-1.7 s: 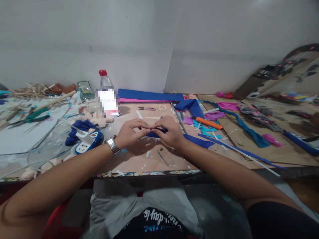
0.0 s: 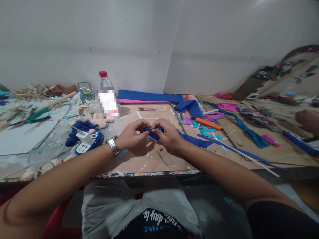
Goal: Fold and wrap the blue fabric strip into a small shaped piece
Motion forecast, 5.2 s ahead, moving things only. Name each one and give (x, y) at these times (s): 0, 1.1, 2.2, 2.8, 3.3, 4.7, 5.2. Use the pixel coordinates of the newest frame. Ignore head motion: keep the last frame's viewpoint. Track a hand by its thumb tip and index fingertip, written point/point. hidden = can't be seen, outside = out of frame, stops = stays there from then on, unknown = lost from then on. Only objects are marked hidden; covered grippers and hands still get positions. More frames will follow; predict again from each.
left hand: (150, 133)/(150, 128) (149, 129)/(149, 126) (151, 129)/(150, 125) (151, 134)/(150, 127) (154, 138)/(152, 130) (152, 139)/(150, 138) (153, 134)/(152, 135)
right hand: (151, 129)/(152, 130) (152, 130)/(154, 131) (156, 127)/(155, 129) (155, 127)/(155, 131) (154, 128)/(154, 132) (151, 131)/(154, 136) (149, 134)/(155, 136)

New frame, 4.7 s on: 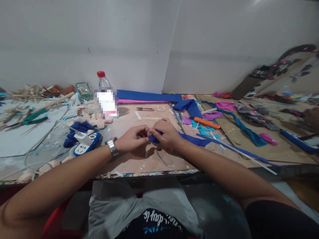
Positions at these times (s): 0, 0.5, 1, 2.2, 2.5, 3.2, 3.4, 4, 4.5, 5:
left hand: (150, 139)/(149, 138) (152, 134)/(151, 134) (153, 136)/(151, 136) (151, 130)/(151, 131) (150, 131)/(149, 130) stops
right hand: (150, 131)/(153, 136) (148, 134)/(154, 136) (149, 140)/(155, 133) (150, 132)/(150, 130) (150, 131)/(152, 130) stops

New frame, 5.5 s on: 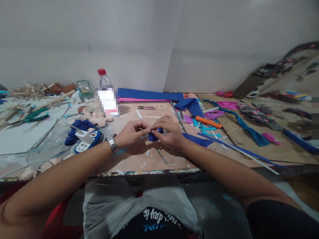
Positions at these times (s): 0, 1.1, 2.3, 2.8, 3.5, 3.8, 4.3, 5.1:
blue fabric strip: (154, 135) (152, 130) (150, 132) (150, 132) (150, 130) (151, 130) (150, 130) (152, 134)
left hand: (153, 130)/(150, 132) (148, 123)/(144, 125) (148, 127)/(146, 124) (148, 129)/(146, 125) (145, 123)/(144, 121) (147, 122)/(145, 122) (145, 128)/(145, 123) (150, 131)/(149, 131)

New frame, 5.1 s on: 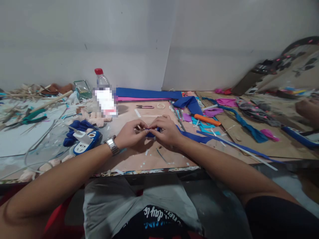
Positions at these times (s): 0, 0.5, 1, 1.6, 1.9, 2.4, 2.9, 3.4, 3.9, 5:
right hand: (148, 130)/(148, 130) (149, 130)/(149, 130) (150, 128)/(151, 128) (150, 129)/(152, 129) (150, 129)/(151, 129) (150, 129)/(151, 127) (149, 128)/(151, 128) (149, 129)/(150, 129) (149, 130)/(149, 129) (151, 126)/(153, 125)

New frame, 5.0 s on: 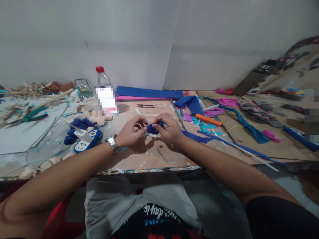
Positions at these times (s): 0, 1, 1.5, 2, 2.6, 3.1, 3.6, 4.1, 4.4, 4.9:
left hand: (148, 128)/(147, 125) (151, 124)/(149, 128) (151, 126)/(149, 130) (153, 131)/(150, 133) (148, 127)/(148, 127) (149, 134)/(149, 132) (149, 133)/(149, 131) (145, 128)/(146, 129) (150, 128)/(148, 130) (145, 124)/(144, 129)

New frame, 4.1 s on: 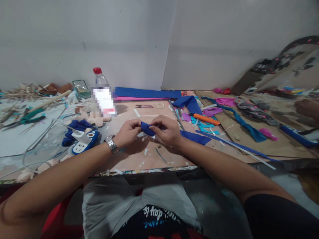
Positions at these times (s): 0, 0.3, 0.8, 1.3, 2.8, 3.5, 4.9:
left hand: (143, 129)/(144, 130) (148, 128)/(146, 130) (143, 125)/(143, 129) (144, 126)/(145, 127) (142, 122)/(143, 121) (149, 128)/(148, 124) (149, 125)/(147, 128)

